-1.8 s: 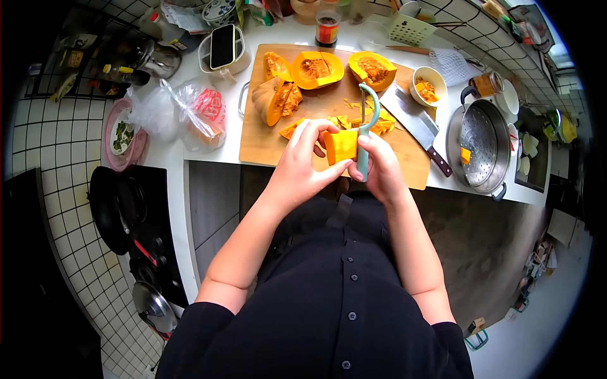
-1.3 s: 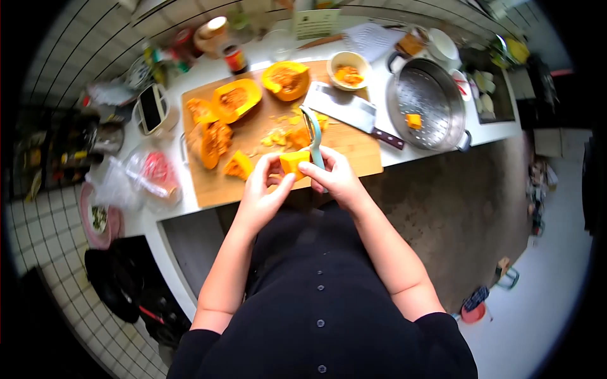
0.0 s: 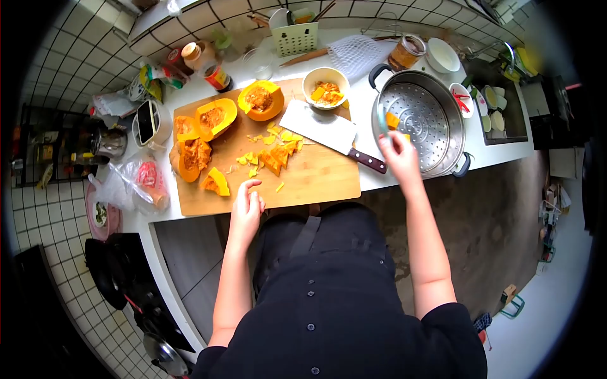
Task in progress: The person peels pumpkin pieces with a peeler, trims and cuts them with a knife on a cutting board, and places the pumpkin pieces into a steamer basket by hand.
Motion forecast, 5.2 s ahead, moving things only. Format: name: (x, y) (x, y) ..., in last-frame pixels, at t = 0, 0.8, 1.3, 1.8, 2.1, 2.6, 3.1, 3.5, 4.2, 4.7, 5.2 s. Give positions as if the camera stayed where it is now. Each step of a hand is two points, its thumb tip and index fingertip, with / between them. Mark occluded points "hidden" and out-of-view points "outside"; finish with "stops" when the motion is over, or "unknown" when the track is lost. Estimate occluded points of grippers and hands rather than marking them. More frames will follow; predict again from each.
teal vegetable peeler: (382, 121) (309, 154) (315, 161) stops
cleaver with dark wooden handle: (330, 134) (330, 134) (330, 134) (330, 134) (325, 130) (320, 145) (250, 178) (268, 159) (263, 164) (250, 171) (252, 174)
long pumpkin slice: (270, 161) (270, 161) (270, 161) (270, 161) (273, 164) (254, 182) (211, 223) (221, 214) (250, 173) stops
pile of pumpkin peel scraps: (270, 147) (270, 147) (270, 147) (270, 147) (270, 147) (270, 147) (269, 145) (284, 139) (279, 139) stops
left hand: (258, 193)/(261, 186) (250, 212)/(244, 207) (264, 155)/(258, 152) (262, 173)/(262, 148) (268, 172)/(266, 155) (258, 189)/(246, 181) (215, 227)/(206, 226) (226, 217)/(215, 216) (252, 184)/(247, 180) (250, 178)/(245, 179) (249, 181)/(245, 180)
right hand: (381, 140)/(382, 137) (315, 166)/(318, 153) (330, 164)/(331, 154) (348, 159)/(350, 142) (351, 157)/(355, 143) (340, 171)/(349, 177) (271, 196)/(282, 209) (286, 178)/(294, 192) (284, 189)/(294, 201) (274, 190)/(285, 202) (270, 197)/(285, 209)

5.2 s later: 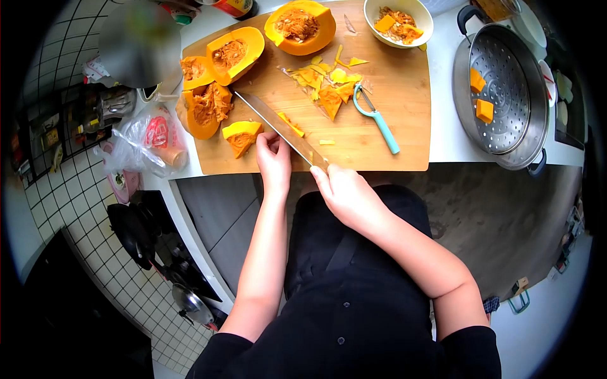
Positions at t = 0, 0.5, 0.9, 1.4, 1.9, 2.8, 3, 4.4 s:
cleaver with dark wooden handle: (287, 135) (286, 135) (288, 121) (295, 130) (297, 144) (301, 125) (299, 122) (268, 149)
long pumpkin slice: (289, 126) (290, 124) (285, 125) (284, 128) (278, 135) (271, 124) (263, 124) (265, 123)
left hand: (283, 136)/(279, 135) (285, 135)/(278, 133) (286, 131)/(280, 133) (283, 134)/(278, 134) (279, 139)/(271, 134) (287, 137)/(269, 118) (280, 132)/(264, 117) (272, 145)/(257, 132)
right hand: (313, 172)/(333, 185) (309, 174)/(331, 186) (317, 158)/(329, 173) (333, 165)/(347, 183) (337, 176)/(355, 190) (344, 160)/(361, 174) (342, 159)/(358, 174) (318, 184)/(341, 186)

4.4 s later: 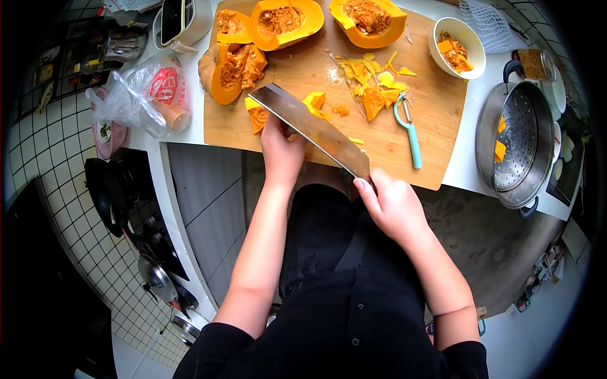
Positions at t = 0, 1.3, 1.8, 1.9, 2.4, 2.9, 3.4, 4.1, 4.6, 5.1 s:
cleaver with dark wooden handle: (317, 135) (332, 132) (344, 111) (350, 112) (362, 116) (354, 117) (361, 122) (427, 110) (431, 113) (431, 102)
long pumpkin slice: (312, 104) hidden (315, 109) (316, 110) (312, 111) (312, 111) (313, 109) (293, 122) (300, 133) (312, 150)
left hand: (302, 129)/(290, 111) (313, 123)/(300, 114) (317, 124)/(304, 115) (318, 126)/(305, 117) (308, 126)/(298, 114) (307, 127)/(298, 116) (307, 126)/(299, 114) (285, 137)/(273, 117) (271, 147)/(269, 123) (280, 158)/(283, 137)
right hand: (356, 184)/(373, 190) (364, 176)/(385, 183) (374, 157)/(380, 179) (382, 158)/(382, 187) (400, 152)/(389, 188) (390, 146)/(379, 182) (393, 146)/(384, 181) (456, 172)/(459, 192) (449, 164)/(462, 175) (444, 147)/(459, 149)

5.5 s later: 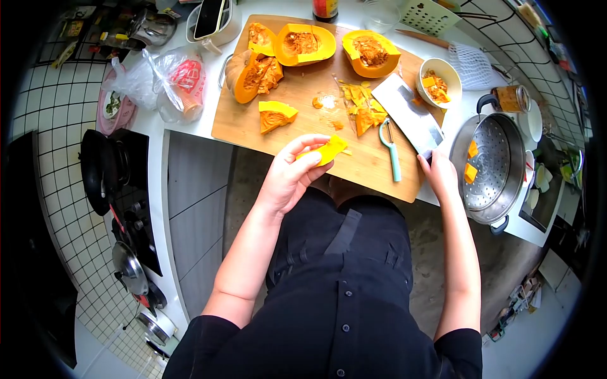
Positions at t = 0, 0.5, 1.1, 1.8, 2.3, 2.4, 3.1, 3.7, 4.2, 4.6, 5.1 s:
teal vegetable peeler: (392, 149) (392, 149) (392, 149) (392, 142) (392, 139) (398, 143) (305, 158) (306, 160) (323, 132) (312, 121) (307, 125)
long pumpkin slice: (327, 151) (333, 153) (316, 152) (267, 138) (271, 146) (263, 146) (283, 144) (293, 142) (295, 142) (284, 133) (273, 118)
left hand: (317, 153)/(324, 138) (324, 152)/(330, 142) (317, 157)/(311, 147) (253, 131)/(273, 137) (260, 141)/(287, 139) (254, 147)/(285, 138) (293, 167)/(302, 152) (294, 164)/(292, 166) (295, 166)/(292, 166) (281, 151)/(276, 158) (272, 140)/(278, 142)
right hand: (420, 157)/(433, 158) (418, 158)/(432, 159) (345, 148)/(343, 141) (366, 133)/(377, 116) (388, 155)/(399, 150) (392, 157)/(402, 152) (305, 183)/(305, 178) (313, 180)/(327, 182) (326, 150)/(343, 155) (317, 136)/(332, 137) (307, 151)/(315, 146)

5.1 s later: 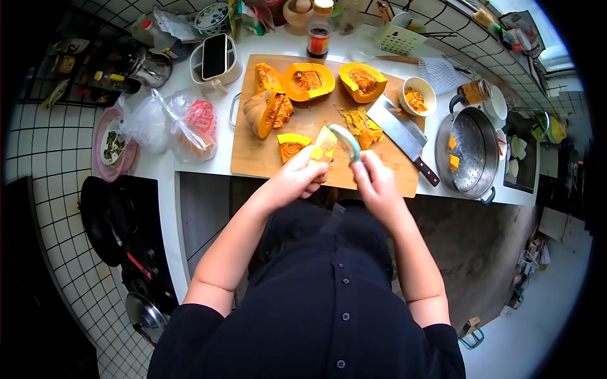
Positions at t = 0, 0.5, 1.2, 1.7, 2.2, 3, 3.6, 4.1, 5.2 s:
teal vegetable peeler: (353, 148) (341, 160) (344, 151) (348, 141) (350, 138) (351, 136) (351, 136) (351, 142) (350, 157)
long pumpkin slice: (323, 146) (328, 141) (329, 137) (332, 136) (333, 140) (333, 142) (333, 144) (324, 153) (330, 156)
left hand: (326, 162)/(328, 163) (331, 163)/(323, 169) (331, 162)/(321, 172) (336, 158)/(330, 164) (335, 159)/(331, 166) (335, 163)/(329, 170) (337, 164)/(330, 173) (319, 170)/(316, 180) (334, 174)/(327, 181)
right hand: (353, 167)/(355, 163) (345, 175)/(351, 167) (347, 163)/(356, 152) (349, 158)/(358, 151) (350, 156)/(360, 150) (351, 152)/(361, 149) (351, 151)/(362, 147) (358, 152)/(369, 148) (356, 175)/(360, 166)

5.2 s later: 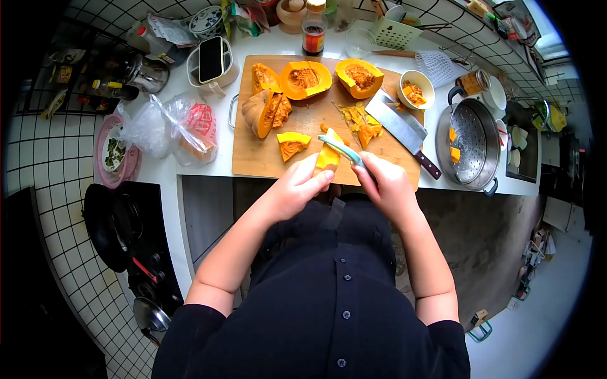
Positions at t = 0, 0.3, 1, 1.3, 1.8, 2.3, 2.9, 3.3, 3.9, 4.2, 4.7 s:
teal vegetable peeler: (349, 153) (352, 145) (374, 136) (356, 146) (356, 140) (347, 158) (345, 157) (353, 155) (343, 153) (344, 147) (343, 145)
long pumpkin slice: (328, 153) (329, 156) (327, 148) (321, 159) (334, 173) (325, 154) (330, 151) (330, 145) (333, 150) (332, 147) (328, 155)
left hand: (333, 171)/(326, 178) (330, 175)/(328, 179) (333, 170)/(334, 155) (342, 169)/(343, 150) (339, 184)/(345, 181) (327, 162)/(337, 166) (330, 162)/(334, 166) (330, 161)/(334, 163) (337, 165)/(342, 181) (336, 157)/(335, 173) (330, 157)/(329, 174)
right hand: (356, 171)/(360, 161) (356, 159)/(366, 157) (358, 147)/(363, 151) (343, 159)/(338, 149) (347, 156)/(341, 151) (352, 174)/(351, 165) (357, 168)/(360, 153) (351, 166)/(365, 125) (346, 167)/(354, 154) (348, 165)/(362, 161) (349, 159)/(360, 160)

